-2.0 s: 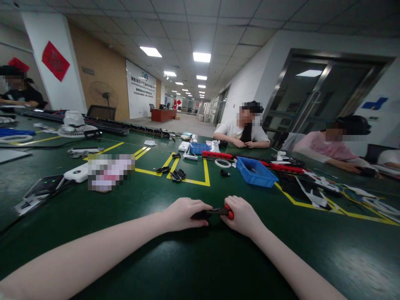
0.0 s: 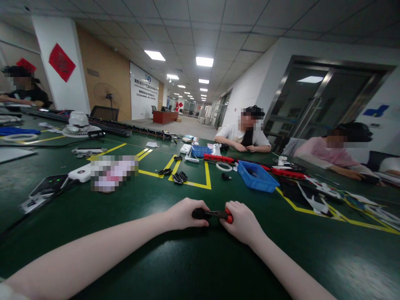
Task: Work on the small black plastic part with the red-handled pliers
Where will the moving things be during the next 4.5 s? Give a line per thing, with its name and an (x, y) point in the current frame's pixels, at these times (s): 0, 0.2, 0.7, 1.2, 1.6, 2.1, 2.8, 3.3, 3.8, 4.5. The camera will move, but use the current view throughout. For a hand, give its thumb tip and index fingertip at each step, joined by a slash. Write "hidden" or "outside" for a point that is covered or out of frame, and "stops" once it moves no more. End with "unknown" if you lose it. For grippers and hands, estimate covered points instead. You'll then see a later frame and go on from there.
left hand: (207, 226)/(209, 214) (207, 227)/(210, 213) (208, 229)/(209, 217) (208, 230)/(207, 219) stops

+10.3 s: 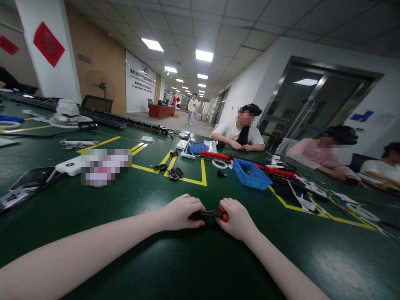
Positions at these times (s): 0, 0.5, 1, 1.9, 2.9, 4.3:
small black plastic part: (197, 216) (197, 215) (198, 215) (197, 216) (195, 211) (186, 209)
left hand: (202, 224)/(204, 215) (203, 224)/(205, 215) (204, 224)/(206, 216) (203, 224)/(206, 217) (201, 218)/(201, 211) (191, 216)/(195, 207)
right hand: (219, 215)/(222, 215) (219, 215)/(222, 215) (221, 215)/(224, 214) (220, 216)/(224, 215) (216, 211)/(225, 208) (228, 216)/(229, 199)

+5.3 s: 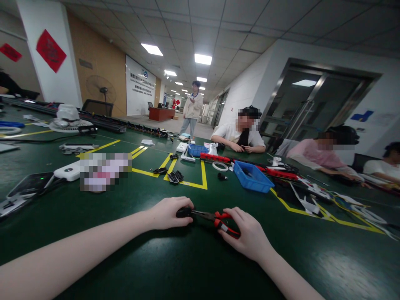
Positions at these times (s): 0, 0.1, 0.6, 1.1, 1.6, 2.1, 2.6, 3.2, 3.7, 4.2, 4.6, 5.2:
left hand: (190, 221)/(193, 212) (191, 221)/(193, 211) (191, 220)/(193, 211) (191, 226)/(193, 210) (191, 220)/(194, 210) (190, 222)/(192, 212) (191, 226)/(193, 212) (192, 226)/(193, 214) (191, 220)/(193, 210) (190, 224)/(190, 214) (189, 230)/(190, 218) (184, 228)/(191, 219)
right hand: (222, 229)/(223, 212) (222, 229)/(223, 212) (224, 225)/(226, 208) (223, 228)/(224, 210) (232, 225)/(226, 211) (229, 228)/(225, 212) (229, 228)/(225, 213) (232, 229)/(227, 212) (226, 227)/(223, 216) (225, 231)/(222, 215) (227, 231)/(221, 218) (230, 229)/(224, 213)

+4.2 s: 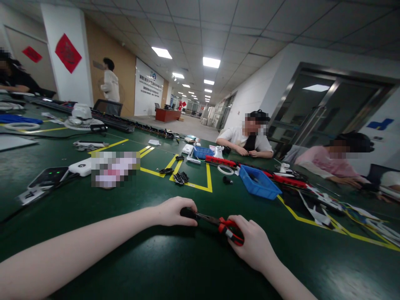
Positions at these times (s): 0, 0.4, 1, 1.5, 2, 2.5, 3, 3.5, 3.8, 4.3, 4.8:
red-handled pliers: (223, 224) (222, 225) (223, 227) (223, 227) (223, 227) (224, 223) (225, 222) (214, 223) (211, 226) (226, 220) (222, 220)
left hand: (196, 225)/(196, 215) (195, 231)/(196, 219) (190, 229)/(197, 221) (195, 231)/(206, 208) (197, 231)/(206, 210) (198, 229)/(205, 210) (199, 220)/(199, 222) (223, 233)/(222, 225) (220, 234)/(222, 231) (195, 229)/(206, 213) (194, 224)/(198, 212)
right hand: (231, 236)/(227, 219) (232, 235)/(226, 222) (235, 234)/(230, 217) (236, 234)/(230, 217) (235, 233)/(230, 217) (235, 230)/(230, 214) (236, 228)/(233, 211) (225, 231)/(222, 211) (221, 234)/(218, 210) (240, 227)/(233, 210) (223, 229)/(228, 214)

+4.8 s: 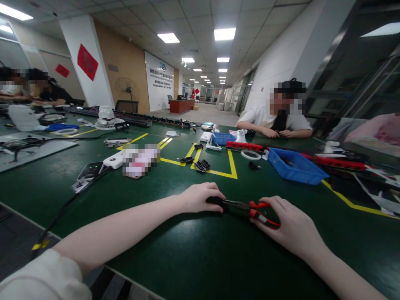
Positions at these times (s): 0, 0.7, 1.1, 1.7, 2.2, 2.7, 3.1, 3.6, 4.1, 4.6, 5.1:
right hand: (255, 218)/(260, 202) (254, 220)/(259, 205) (256, 217)/(262, 204) (254, 219)/(260, 205) (254, 222)/(259, 210) (257, 222)/(262, 208) (255, 223)/(258, 212) (253, 223)/(259, 221) (256, 224)/(258, 213) (260, 223)/(261, 208) (261, 226)/(258, 208)

